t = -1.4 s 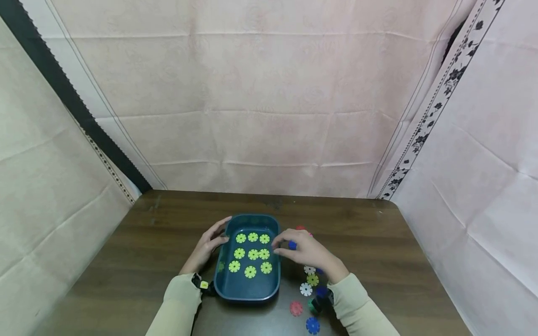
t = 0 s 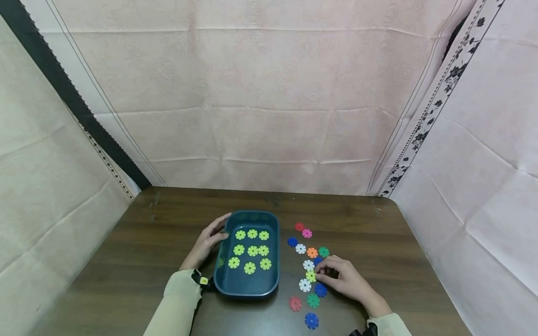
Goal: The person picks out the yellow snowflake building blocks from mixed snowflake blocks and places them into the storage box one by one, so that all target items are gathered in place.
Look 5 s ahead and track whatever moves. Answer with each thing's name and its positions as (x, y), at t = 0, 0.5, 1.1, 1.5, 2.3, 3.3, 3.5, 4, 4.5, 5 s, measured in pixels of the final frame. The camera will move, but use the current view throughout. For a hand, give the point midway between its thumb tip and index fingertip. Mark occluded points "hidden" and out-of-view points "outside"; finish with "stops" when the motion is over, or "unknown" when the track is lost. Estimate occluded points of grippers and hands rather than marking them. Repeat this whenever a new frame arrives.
yellow snowflake block: (311, 276) (308, 277) (308, 276) (310, 277) (314, 274) (241, 278) (237, 285) (229, 279) stops
right hand: (314, 275) (312, 277) (308, 276) (309, 277) (313, 271) (236, 274) (230, 279) (226, 275) stops

